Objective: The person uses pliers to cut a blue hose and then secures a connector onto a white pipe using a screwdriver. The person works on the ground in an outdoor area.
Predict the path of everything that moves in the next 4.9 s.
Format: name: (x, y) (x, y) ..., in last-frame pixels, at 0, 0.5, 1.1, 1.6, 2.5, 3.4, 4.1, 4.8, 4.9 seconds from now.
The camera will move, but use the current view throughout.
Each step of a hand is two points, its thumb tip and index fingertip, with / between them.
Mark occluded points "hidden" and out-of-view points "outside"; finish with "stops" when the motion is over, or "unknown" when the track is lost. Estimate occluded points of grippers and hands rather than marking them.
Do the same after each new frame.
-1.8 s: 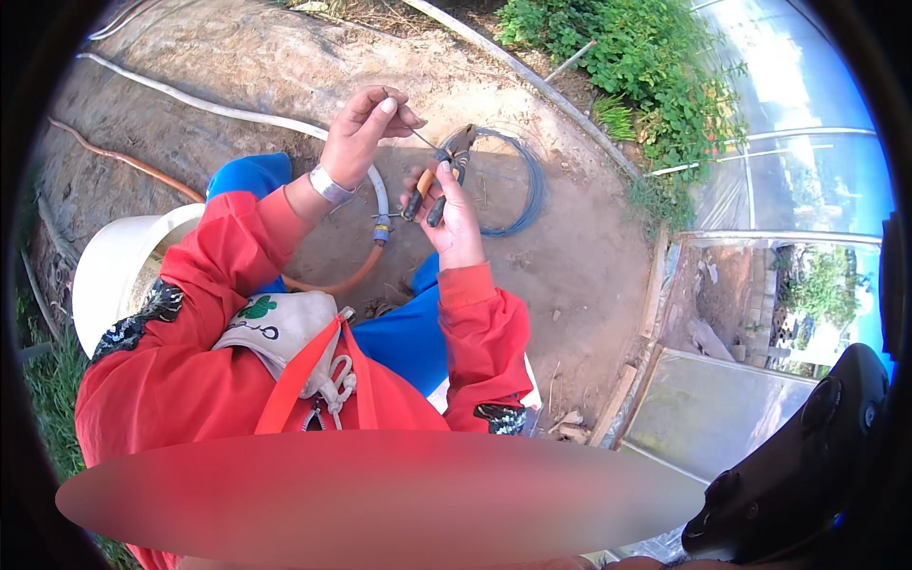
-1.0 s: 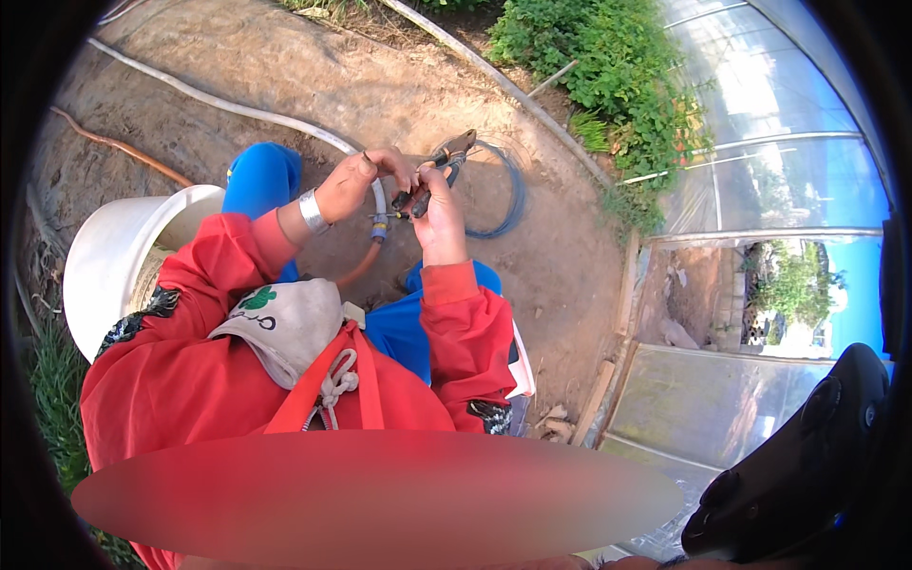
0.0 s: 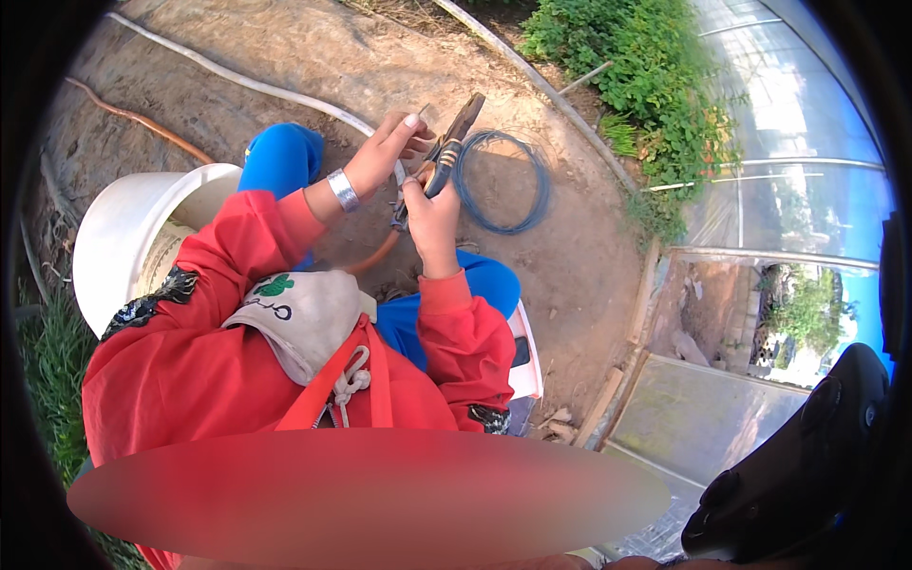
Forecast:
pliers with orange and black handles: (449, 147) (421, 140) (456, 203) (475, 192) (452, 182) (458, 176) (453, 182) (449, 198) (451, 190)
short piece of wire: (422, 113) (396, 105) (368, 97) hidden hidden hidden hidden hidden hidden
left hand: (413, 120)/(428, 136) (409, 161)/(415, 127) (367, 94)/(383, 116) (379, 233)/(376, 239) (371, 247)/(370, 248) (375, 251)/(368, 256) (372, 246)/(364, 246) stops
right hand: (406, 180)/(412, 186) (393, 175)/(405, 173) (444, 221)/(445, 228) (448, 241)/(446, 246) (408, 256)/(407, 259) (410, 253)/(408, 256) (409, 257)/(407, 259) (415, 256)/(422, 262) (416, 249)/(426, 254)

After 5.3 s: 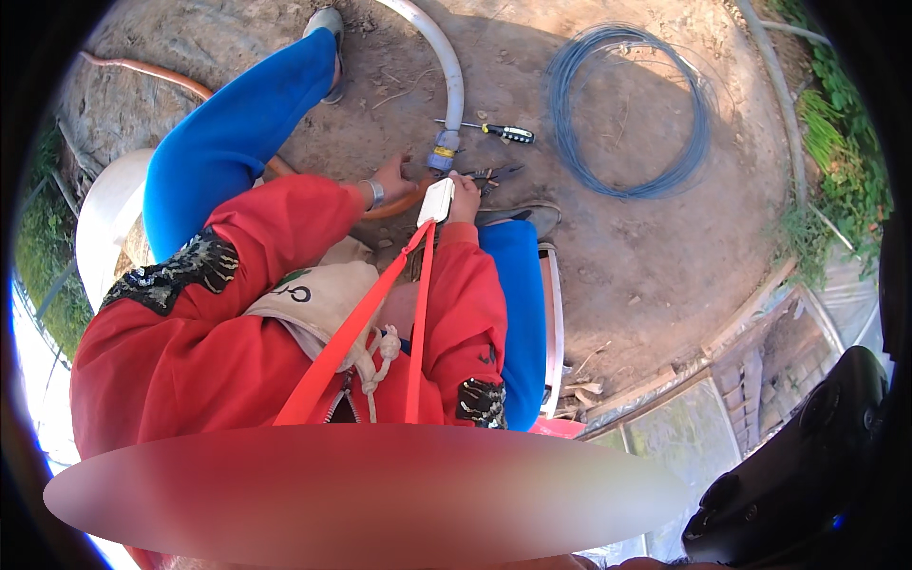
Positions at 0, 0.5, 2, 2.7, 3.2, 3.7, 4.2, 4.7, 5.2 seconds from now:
short piece of wire: hidden hidden (452, 126) hidden hidden hidden (422, 92) (437, 108) (453, 126)
white and orange hose with blue connector: (443, 152) (442, 151) (447, 141) (448, 134) (453, 129) (461, 123) (454, 131) stops
left hand: (417, 186)/(409, 159) (411, 210)/(413, 189) (456, 132)/(448, 130) (456, 133)/(433, 118) (457, 117)/(435, 113) (415, 59)/(421, 51) (426, 110)/(425, 107) (449, 113)/(468, 106) (437, 113)/(439, 110)
right hand: (454, 169)/(451, 172) (486, 159)/(485, 162) (428, 154)/(446, 163) (432, 141)/(446, 152) (437, 122)/(424, 132) (457, 119)/(446, 128) (460, 159)/(452, 165) (458, 129)/(452, 122) (463, 130)/(463, 131)

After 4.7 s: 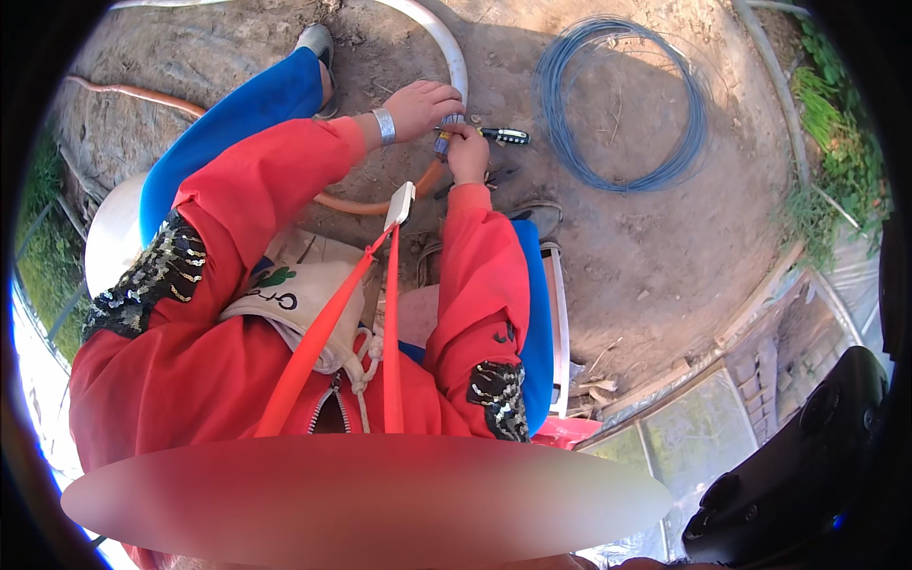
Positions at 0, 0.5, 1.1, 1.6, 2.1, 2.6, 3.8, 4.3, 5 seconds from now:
short piece of wire: (431, 116) (448, 132) (436, 129) (433, 130) (437, 135) (386, 142) (375, 144) (398, 131) (410, 120)
white and orange hose with blue connector: (447, 135) (449, 139) (446, 135) (446, 137) (445, 139) (404, 152) (391, 172) (413, 150) (424, 140)
left hand: (442, 119)/(460, 111) (431, 121)/(432, 118) (426, 126)/(427, 122) (429, 137)/(420, 131) (441, 129)/(424, 124) (378, 141)/(369, 137) (354, 151)/(365, 169) (382, 229)/(380, 203) (379, 196)/(388, 200)
right hand: (453, 135)/(447, 128) (458, 135)/(459, 136) (444, 129)/(448, 139) (458, 126)/(449, 140) (450, 152)/(427, 157) (411, 172)/(376, 183) (394, 190)/(362, 206) (464, 196)/(482, 210) (485, 168)/(481, 172)

